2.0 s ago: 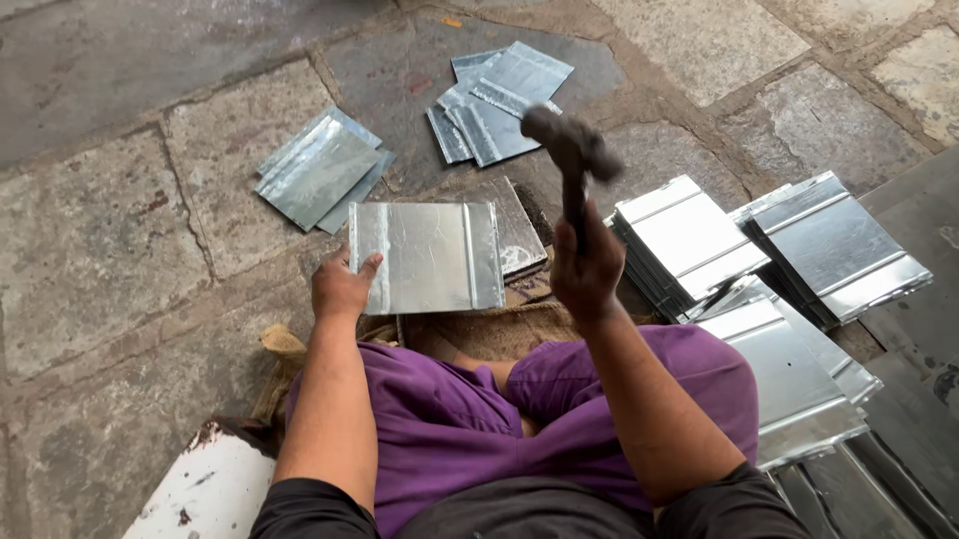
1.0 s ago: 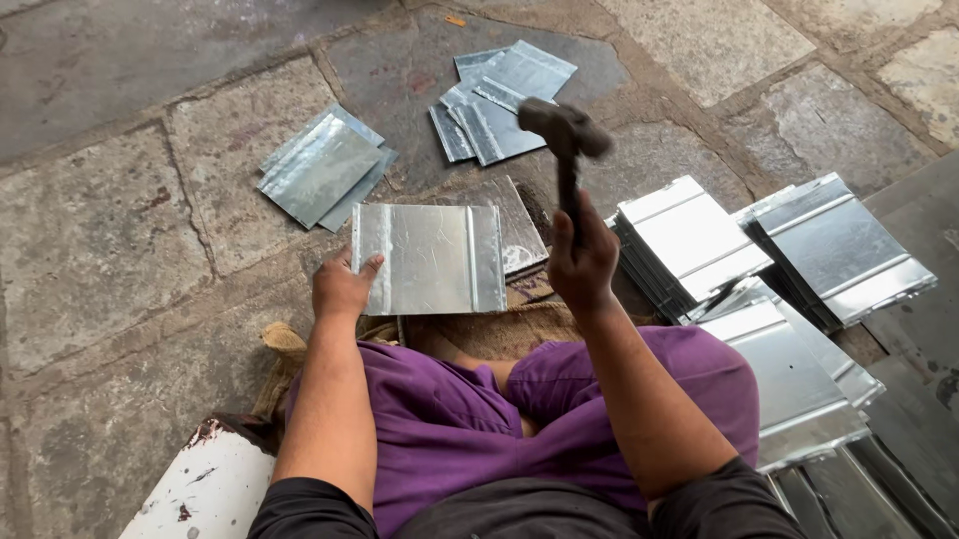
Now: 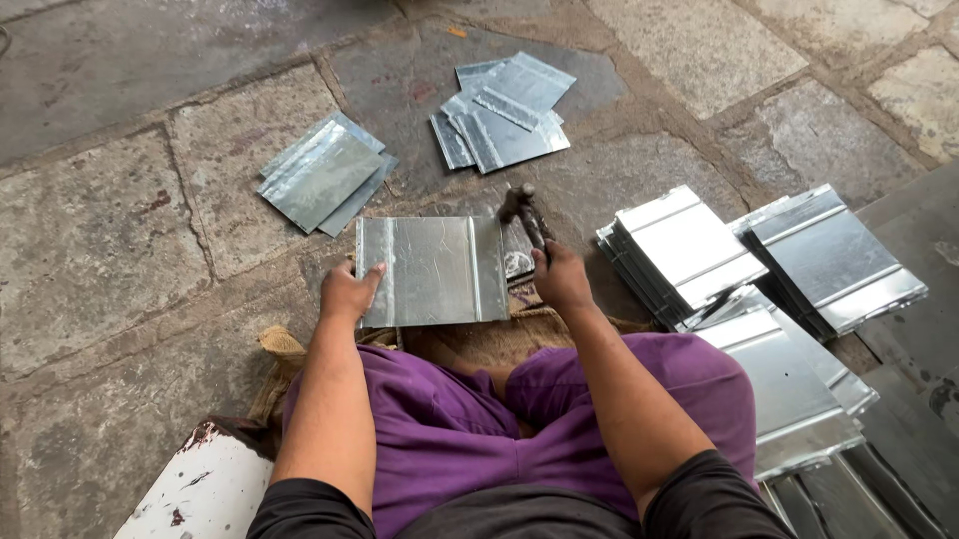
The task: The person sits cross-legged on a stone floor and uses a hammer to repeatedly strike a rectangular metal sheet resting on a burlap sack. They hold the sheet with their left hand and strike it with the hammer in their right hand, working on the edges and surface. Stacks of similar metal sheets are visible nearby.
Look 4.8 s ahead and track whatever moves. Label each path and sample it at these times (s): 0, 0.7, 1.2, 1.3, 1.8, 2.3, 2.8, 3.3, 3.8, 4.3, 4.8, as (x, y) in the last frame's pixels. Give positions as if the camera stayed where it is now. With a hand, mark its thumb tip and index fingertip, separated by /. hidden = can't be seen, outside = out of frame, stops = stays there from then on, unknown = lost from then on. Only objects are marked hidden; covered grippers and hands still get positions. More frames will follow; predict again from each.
ridged rectangular metal sheet: (432, 271) (451, 271) (455, 265) (455, 266) (438, 268) (438, 268) (459, 266) stops
dark hammer: (530, 223) (797, 206) (534, 228) (532, 228) (532, 229) (532, 228) (562, 183) (531, 216) (815, 224) (818, 122) (594, 122)
left hand: (383, 265)/(348, 263) (412, 259)/(370, 234) (406, 256)/(369, 232) (402, 247)/(365, 219) (553, 516)/(594, 509) (455, 366)/(474, 351) (427, 249)/(374, 220) (427, 250)/(378, 220) (425, 247)/(378, 219) stops
right hand: (535, 247)/(540, 243) (606, 235)/(603, 221) (547, 257)/(553, 246) (544, 258)/(552, 245) (545, 264)/(553, 255) (545, 258)/(553, 254) (586, 233)/(582, 238) (556, 252)/(551, 253) (632, 222)/(627, 215) (698, 196)/(678, 204) (598, 209)/(590, 225)

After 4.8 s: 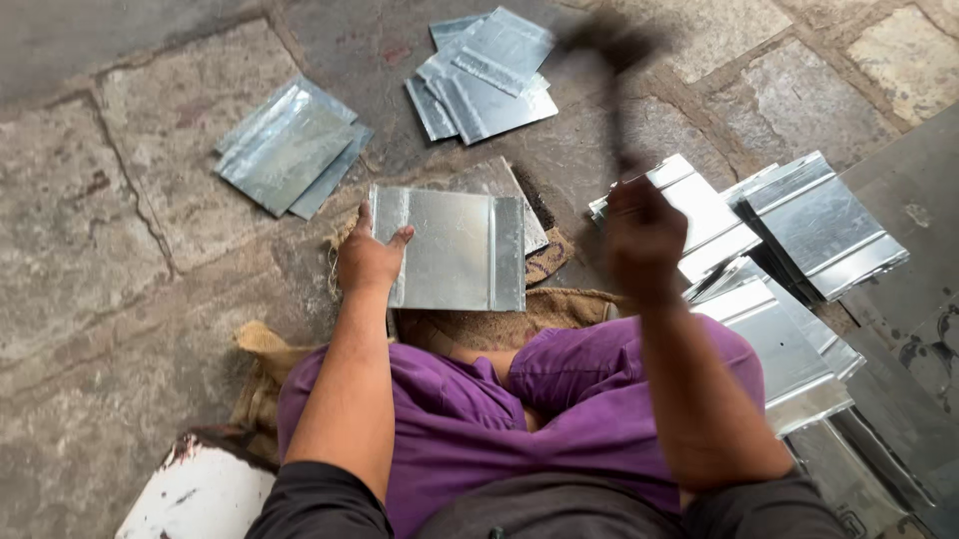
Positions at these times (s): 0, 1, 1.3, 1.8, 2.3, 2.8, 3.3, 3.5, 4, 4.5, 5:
ridged rectangular metal sheet: (447, 249) (446, 247) (446, 243) (443, 243) (445, 239) (446, 239) (449, 237) (450, 234) (451, 231) stops
dark hammer: (617, 102) (560, 212) (671, 94) (536, 193) (536, 217) (851, 227) (878, 128) (641, 252) (909, 163) (774, 44) (576, 146)
left hand: (415, 228)/(361, 201) (411, 228)/(360, 204) (408, 228)/(355, 203) (404, 227)/(354, 203) (405, 222)/(356, 198) (402, 221)/(357, 201) (399, 219)/(357, 202) (400, 221)/(360, 204) (397, 218)/(366, 218) stops
right hand: (617, 194)/(608, 211) (546, 258)/(549, 244) (647, 196)/(648, 183) (554, 248)/(564, 230) (557, 255)/(558, 246) (622, 235)/(623, 230) (720, 202)/(715, 185) (580, 248)/(580, 233) (721, 197)/(721, 196) (688, 182)/(682, 185) (589, 226)/(589, 226)

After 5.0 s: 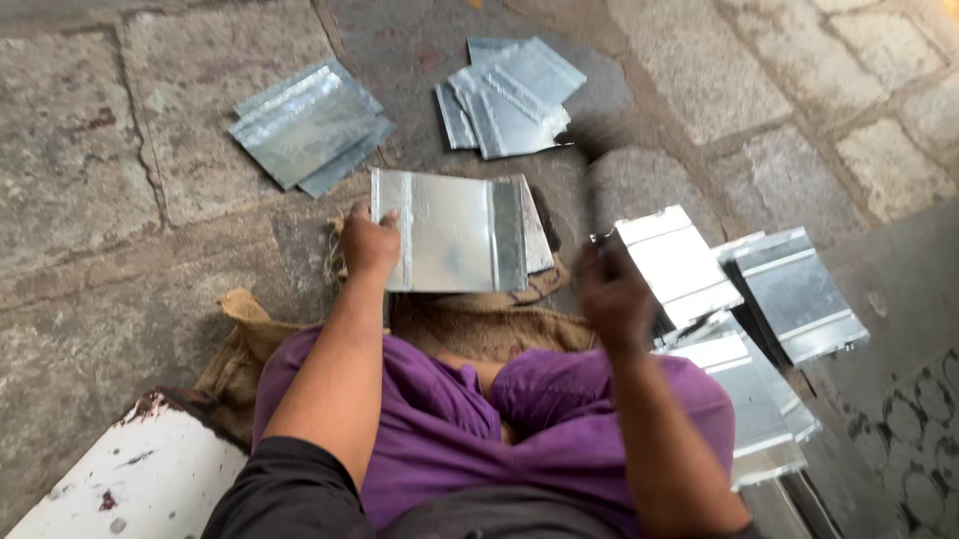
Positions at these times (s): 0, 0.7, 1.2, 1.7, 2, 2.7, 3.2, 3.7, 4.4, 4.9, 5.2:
dark hammer: (593, 180) (665, 154) (535, 232) (570, 242) (780, 130) (817, 173) (535, 241) (524, 245) (526, 247) (559, 253) (745, 170)
left hand: (394, 216)/(375, 212) (389, 213)/(371, 209) (389, 212)/(368, 208) (387, 212)/(375, 208) (379, 210)/(369, 210) stops
right hand: (593, 256)/(592, 256) (630, 249)/(628, 255) (553, 288)/(554, 284) (582, 287)/(576, 286) (690, 239)/(689, 226) (702, 273)/(711, 247) (543, 279)/(550, 271) (536, 285)/(538, 272) (536, 285)/(541, 277) (557, 286)/(561, 280) (686, 248)/(689, 223)

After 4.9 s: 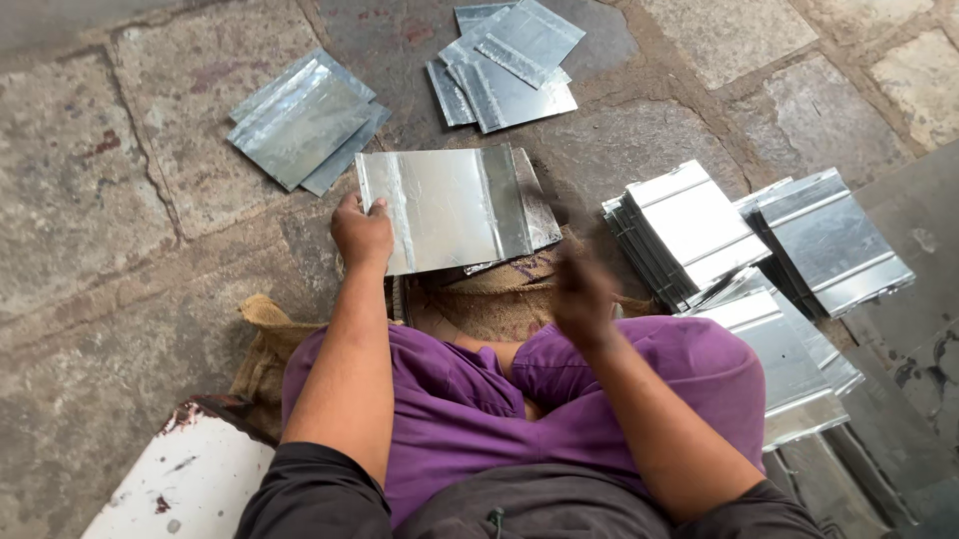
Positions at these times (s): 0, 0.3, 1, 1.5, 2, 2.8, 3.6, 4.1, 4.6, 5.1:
ridged rectangular metal sheet: (444, 210) (443, 204) (443, 204) (436, 209) (432, 201) stops
dark hammer: (562, 222) (750, 107) (771, 147) (624, 153) (549, 201) (724, 139) (657, 276) (711, 263) (599, 253) (523, 254)
left hand: (379, 201)/(370, 200) (376, 199)/(369, 200) (373, 198)/(370, 196) (365, 198)/(362, 203) (361, 199)/(359, 199) (358, 196)/(355, 193) (356, 196)/(356, 193) (369, 200)/(350, 194) stops
right hand: (563, 256)/(567, 250) (689, 205)/(692, 176) (700, 234)/(705, 200) (624, 230)/(626, 208) (558, 252)/(557, 246) (672, 237)/(679, 204) (583, 278)/(592, 253) (634, 283)/(640, 259) (581, 289)/(583, 270) (542, 284)/(545, 263)

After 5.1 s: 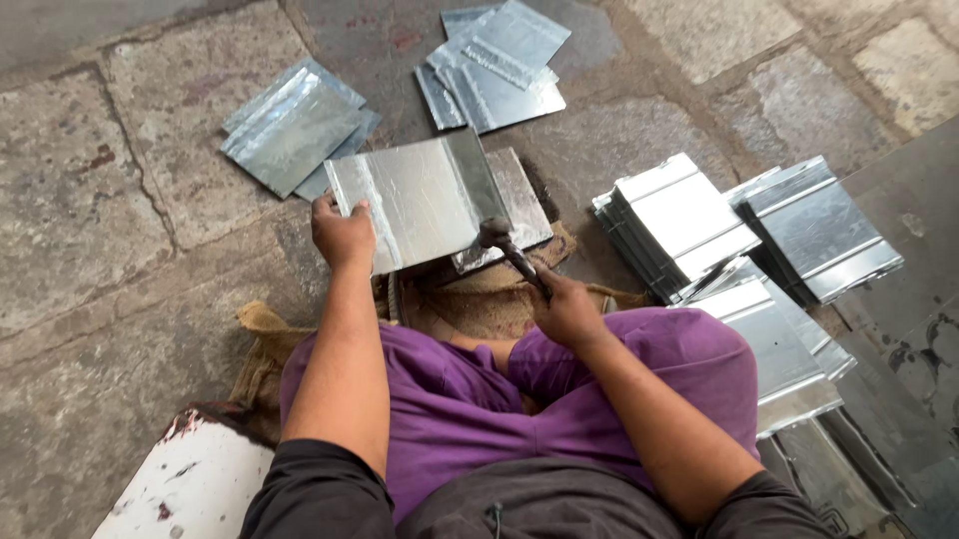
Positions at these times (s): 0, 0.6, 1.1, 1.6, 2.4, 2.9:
ridged rectangular metal sheet: (420, 201) (423, 208) (436, 210) stops
dark hammer: (512, 253) (522, 230) (554, 176) (541, 174) (521, 184) (535, 180)
left hand: (364, 204)/(337, 198) (368, 205)/(341, 197) (379, 204)/(351, 195) (378, 205)/(351, 196) (375, 208)/(349, 204) (372, 213)/(368, 224)
right hand: (532, 282)/(535, 261) (535, 270)/(539, 252) (560, 239)/(557, 224) (545, 235)/(543, 229) (526, 230)/(526, 222) (547, 221)/(546, 214)

